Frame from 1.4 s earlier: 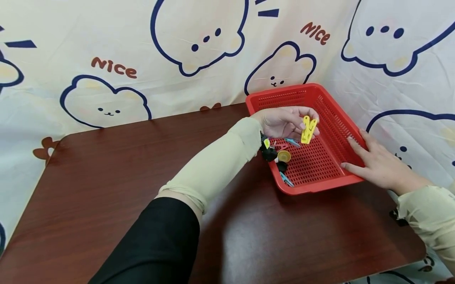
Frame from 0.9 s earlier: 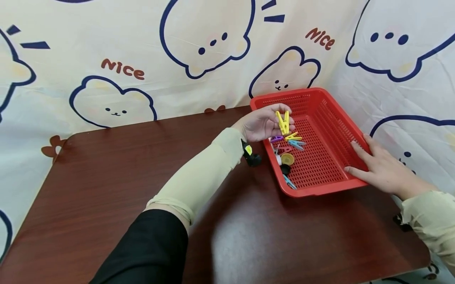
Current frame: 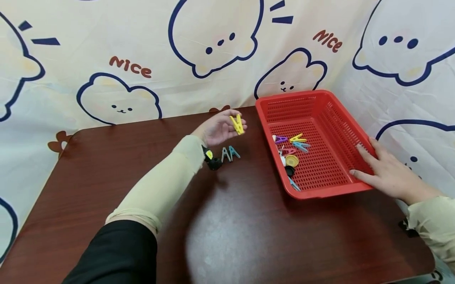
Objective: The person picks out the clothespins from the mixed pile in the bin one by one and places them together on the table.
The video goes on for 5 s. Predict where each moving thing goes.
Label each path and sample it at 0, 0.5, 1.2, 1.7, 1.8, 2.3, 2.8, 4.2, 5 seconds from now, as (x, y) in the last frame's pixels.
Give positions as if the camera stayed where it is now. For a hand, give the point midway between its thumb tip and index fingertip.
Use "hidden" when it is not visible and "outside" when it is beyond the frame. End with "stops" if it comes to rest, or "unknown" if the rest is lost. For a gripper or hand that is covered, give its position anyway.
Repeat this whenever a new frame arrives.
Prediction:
yellow clothespin: (237, 125) (206, 136) (196, 146) (196, 152) (196, 152) (202, 149) (205, 164) (213, 157) (215, 155)
left hand: (233, 119) (200, 131) (191, 139) (194, 143) (194, 145) (195, 148) (197, 149) (209, 149) (208, 140)

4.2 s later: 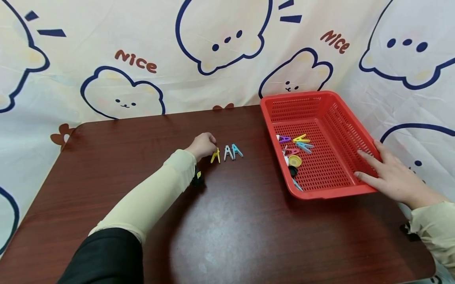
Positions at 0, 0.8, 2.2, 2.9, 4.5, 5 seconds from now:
left hand: (212, 147) (212, 138) (311, 118) (309, 143) unknown

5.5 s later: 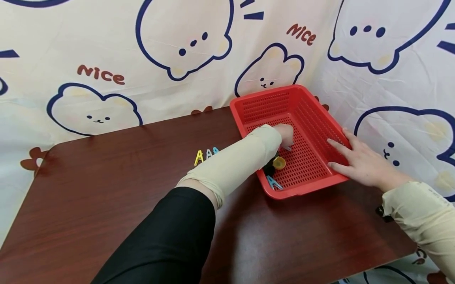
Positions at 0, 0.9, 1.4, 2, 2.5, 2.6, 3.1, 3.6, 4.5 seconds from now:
pink clothespin: hidden (288, 127) (267, 123) (208, 128) (187, 139) (183, 141) (179, 156) (182, 159) (189, 159)
left hand: (291, 147) (291, 115) (269, 110) (208, 115) (186, 128) (181, 131) (176, 147) (180, 150) (186, 150)

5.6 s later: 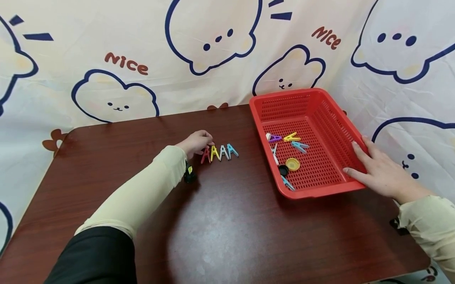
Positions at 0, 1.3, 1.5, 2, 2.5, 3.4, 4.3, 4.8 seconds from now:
left hand: (208, 139) (211, 116) (223, 109) (271, 104) (302, 109) (313, 145) (308, 145) (308, 146)

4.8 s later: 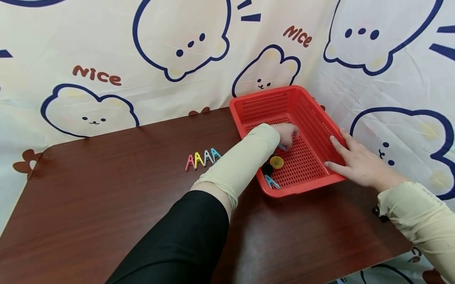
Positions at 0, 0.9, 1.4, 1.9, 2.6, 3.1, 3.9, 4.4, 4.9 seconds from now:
light blue clothespin: (282, 147) (291, 145) (297, 143) (299, 133) (247, 110) (196, 127) (174, 144) (169, 144) (166, 141)
left hand: (289, 143) (286, 146) (296, 139) (296, 125) (242, 104) (191, 120) (169, 137) (164, 141) (157, 137)

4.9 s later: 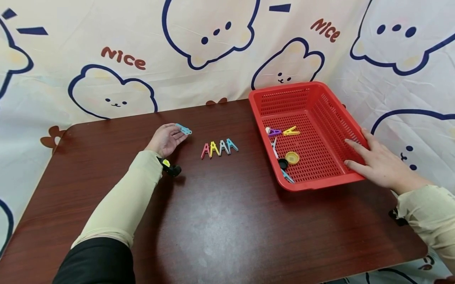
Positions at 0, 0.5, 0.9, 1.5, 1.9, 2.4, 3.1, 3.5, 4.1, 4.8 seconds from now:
light blue clothespin: (184, 129) (184, 141) (187, 148) (198, 150) (192, 149) (192, 150) (197, 152) (197, 153) (197, 153) hidden
left hand: (176, 124) (181, 132) (184, 137) (196, 142) (190, 143) (190, 143) (193, 144) (190, 139) (216, 108) (295, 151)

